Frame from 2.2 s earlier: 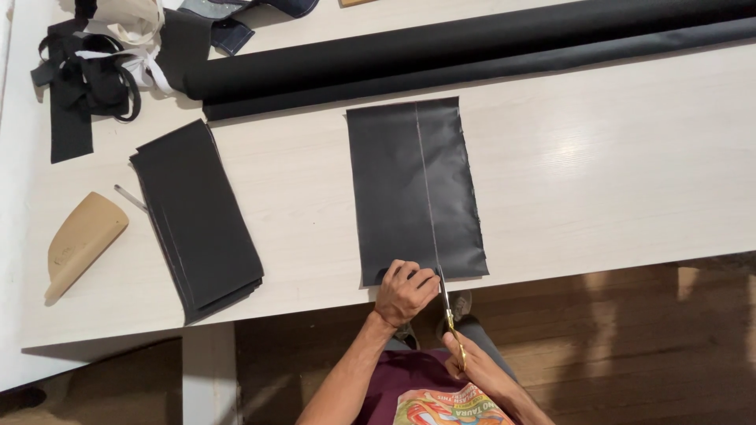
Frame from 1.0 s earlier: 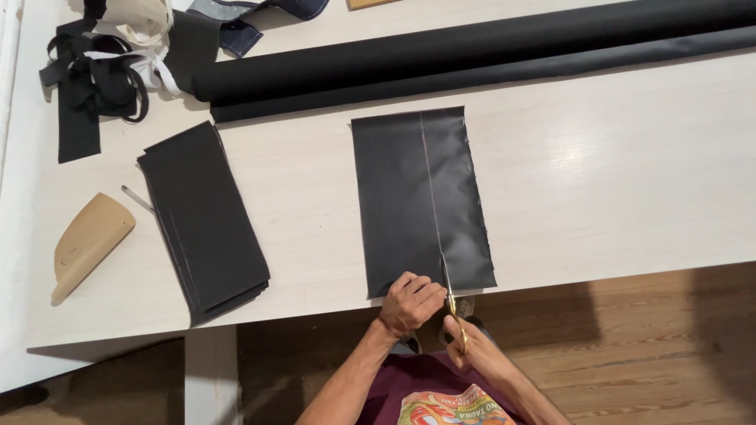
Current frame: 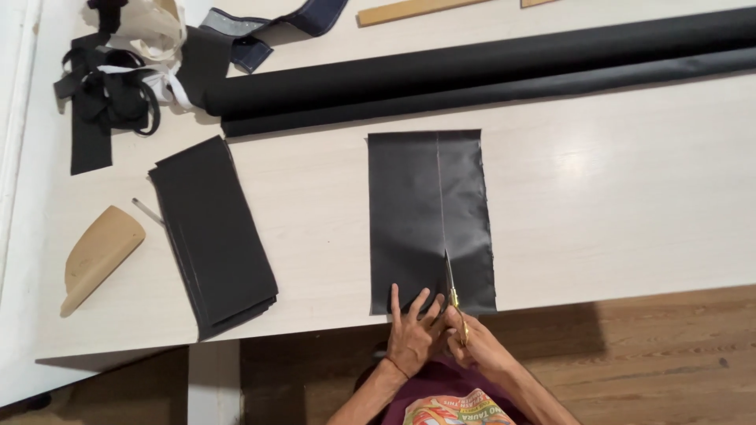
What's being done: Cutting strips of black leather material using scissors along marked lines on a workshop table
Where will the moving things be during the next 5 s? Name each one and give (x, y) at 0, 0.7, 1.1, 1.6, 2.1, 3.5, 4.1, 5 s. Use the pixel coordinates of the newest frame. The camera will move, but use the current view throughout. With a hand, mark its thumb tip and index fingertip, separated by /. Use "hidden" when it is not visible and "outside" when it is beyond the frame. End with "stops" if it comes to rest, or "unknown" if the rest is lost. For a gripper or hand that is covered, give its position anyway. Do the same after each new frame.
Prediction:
gold-handled scissors: (455, 297) (446, 255) (444, 231) (439, 203) (435, 177) (491, 215) (465, 211) (465, 219)
wide black leather piece: (425, 222) (420, 223) (418, 223) (415, 224) (411, 227) (391, 233) (225, 235) (223, 231)
left hand: (454, 328)/(453, 307) (458, 330)/(457, 304) (454, 332)/(455, 303) (452, 333)/(454, 304) (452, 334)/(453, 306) (354, 303)/(382, 286) (199, 303)/(215, 272) (434, 257)/(430, 213)
right hand: (448, 309)/(450, 331) (439, 266)/(447, 289) (436, 240)/(433, 260) (430, 210)/(437, 231) (425, 181)/(435, 203) (480, 221)/(488, 256) (452, 217)/(465, 237) (456, 229)/(458, 255)

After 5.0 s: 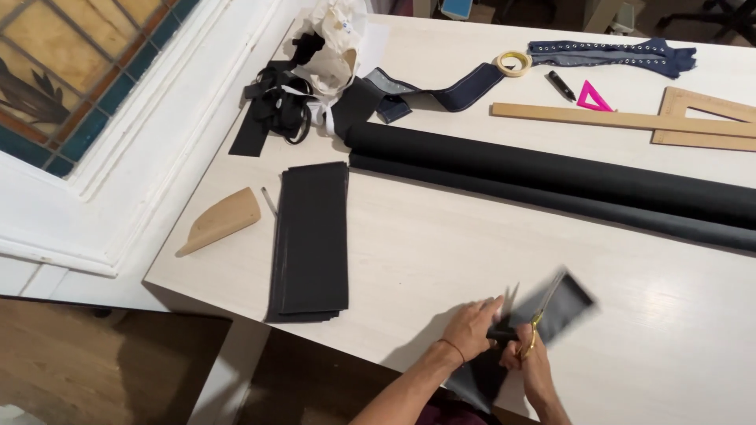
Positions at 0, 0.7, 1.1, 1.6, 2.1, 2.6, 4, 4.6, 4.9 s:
gold-handled scissors: (537, 318) (565, 319) (579, 339) (576, 329) (555, 317) (543, 315) (512, 279) stops
wide black leather piece: (314, 240) (314, 240) (314, 240) (314, 240) (314, 240) (314, 240) (335, 257) (349, 272) (360, 276)
narrow black leather offcut: (522, 336) (317, 88) (290, 102) (294, 116) stops
stack of black leather strips: (312, 242) (312, 242) (312, 242) (312, 242) (312, 242) (312, 242) (335, 257) (348, 272) (359, 276)
black leather scrap: (356, 106) (356, 106) (356, 106) (369, 106) (300, 20) (258, 97) stops
left hand: (493, 340)/(502, 298) (282, 93)/(276, 93) (335, 114)/(331, 106) (366, 112)/(352, 99) (282, 18)/(278, 33) (262, 151)/(254, 141) (323, 275)/(305, 250) (311, 276)/(309, 258) (328, 274)/(318, 263)
right hand: (525, 324)/(519, 349) (562, 328)/(544, 338) (562, 348)/(558, 354) (569, 298)/(599, 310) (497, 319)/(550, 309) (534, 337)/(555, 343) (352, 273)/(363, 247) (362, 259)/(375, 252) (378, 265)/(388, 260)

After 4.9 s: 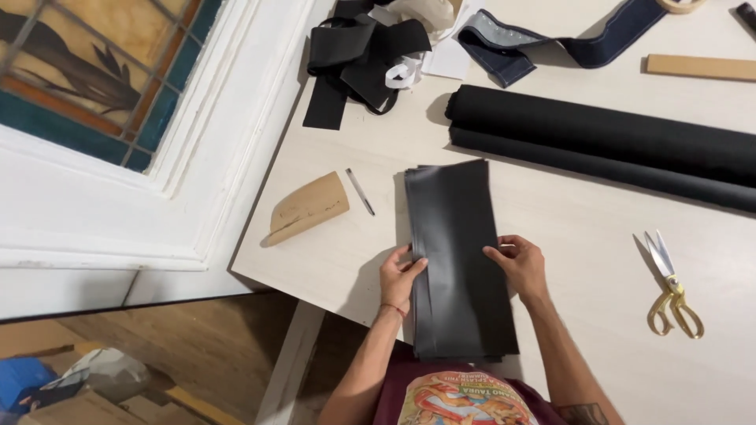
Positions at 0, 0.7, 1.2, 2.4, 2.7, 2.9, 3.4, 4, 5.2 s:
wide black leather piece: (459, 260) (457, 250) (466, 237) stops
stack of black leather strips: (459, 260) (457, 250) (466, 237) stops
curled brown paper note: (308, 207) (308, 207) (314, 205) (313, 214) (313, 214) (312, 214) (312, 213) (316, 214) (320, 222)
ballpoint pen: (360, 191) (360, 191) (360, 191) (344, 202) (344, 201) (345, 201) (346, 190) (330, 207) (329, 222)
left hand: (429, 260)/(412, 244) (422, 238)/(414, 223) (291, 222)/(289, 208) (310, 243)/(285, 208) (310, 243)/(286, 208) (309, 243)/(285, 209) (309, 244)/(284, 208) (306, 248)/(271, 196) (315, 261)/(294, 228)
right hand: (485, 251)/(495, 244) (464, 243)/(492, 222) (376, 209)/(381, 192) (320, 209)/(327, 201) (322, 205)/(328, 198) (325, 206)/(328, 200) (323, 198)/(328, 191) (347, 209)/(350, 196) (356, 250)/(355, 249)

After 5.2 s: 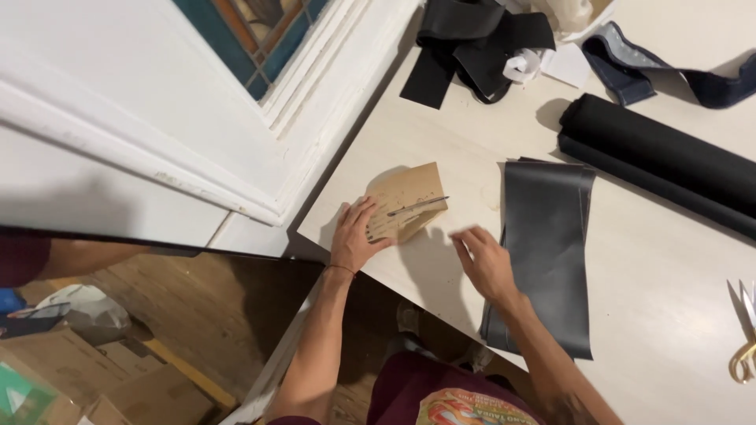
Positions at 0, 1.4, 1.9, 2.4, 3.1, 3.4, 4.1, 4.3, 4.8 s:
curled brown paper note: (405, 203) (405, 203) (407, 200) (409, 192) (415, 191) (410, 189) (426, 200) stops
ballpoint pen: (418, 205) (427, 216) (419, 226) (415, 211) (423, 209) (433, 215) (479, 235) stops
left hand: (396, 243)/(378, 203) (394, 243)/(377, 187) (386, 238)/(380, 181) (377, 223)/(390, 172) (392, 207)/(409, 178) (427, 221)/(432, 215) (559, 333)/(550, 314) (520, 318)/(496, 280) (517, 316)/(502, 273)
right hand: (454, 240)/(451, 239) (441, 229)/(441, 226) (437, 231)/(438, 225) (436, 235)/(434, 224) (446, 251)/(440, 236) (467, 286)/(468, 284) (671, 394)/(667, 389) (739, 393)/(740, 381) (636, 357)/(637, 330)

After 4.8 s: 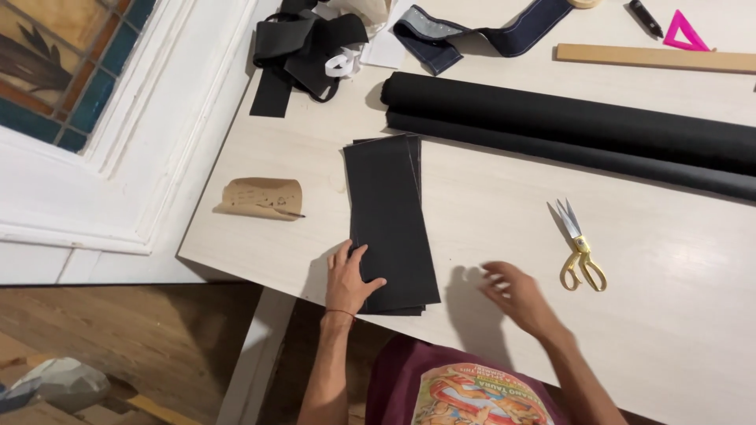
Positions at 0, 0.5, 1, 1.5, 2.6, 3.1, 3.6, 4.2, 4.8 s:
gold-handled scissors: (581, 246) (581, 246) (581, 246) (581, 246) (581, 246) (577, 252) (577, 254) (646, 313) (646, 311)
stack of black leather strips: (389, 226) (395, 226) (348, 125) stops
curled brown paper note: (261, 197) (264, 195) (253, 229) (266, 211) hidden hidden hidden hidden hidden
long roll of black leather: (576, 137) (576, 137) (576, 137) (576, 137) (576, 137) (576, 137) (576, 137) (639, 166) (610, 193)
left hand: (384, 282)/(365, 247) (276, 228)/(274, 200) (294, 252)/(275, 236) (273, 215)/(263, 215) (409, 221)/(386, 194) unknown
right hand: (484, 293)/(484, 268) (431, 275)/(438, 242) (434, 274)/(442, 246) (432, 274)/(440, 243) (411, 275)/(413, 247) (558, 269)/(569, 256) (570, 278)/(579, 255) (629, 339)/(655, 319) (630, 336)/(655, 316)

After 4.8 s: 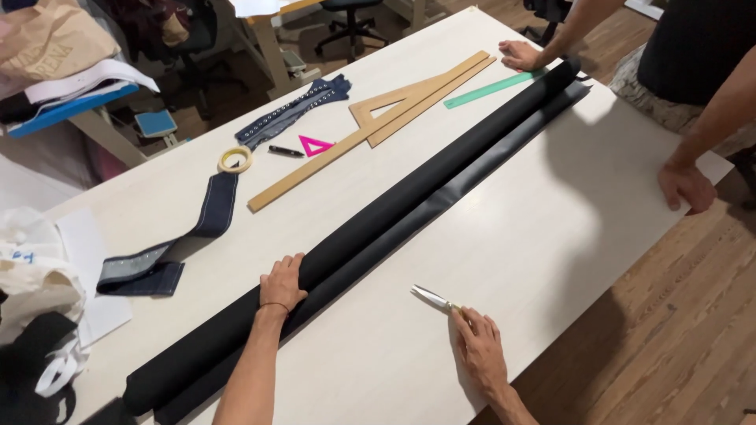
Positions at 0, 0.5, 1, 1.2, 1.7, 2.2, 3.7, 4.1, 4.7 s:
gold-handled scissors: (450, 307) (453, 310) (456, 309) (460, 311) (461, 312) (461, 316) (446, 341) (402, 359) (392, 387)
long roll of black leather: (384, 233) (380, 272) (414, 262) (419, 258) (426, 260) (439, 270) (447, 276) (422, 297) (417, 307)
left hand: (305, 293)/(303, 256) (314, 334)/(311, 293) (329, 328)/(330, 288) (332, 327)/(332, 286) (330, 335)/(332, 293) (350, 340)/(350, 298) (338, 368)/(327, 335) (339, 367)/(327, 329) (336, 376)/(327, 340)
right hand: (458, 334)/(453, 309) (457, 330)/(452, 306) (455, 334)/(451, 310) (452, 337)/(455, 311) (452, 338)/(454, 313) (452, 339)/(452, 315) (444, 349)/(449, 337) (428, 339)/(401, 327) (423, 357)/(401, 338)

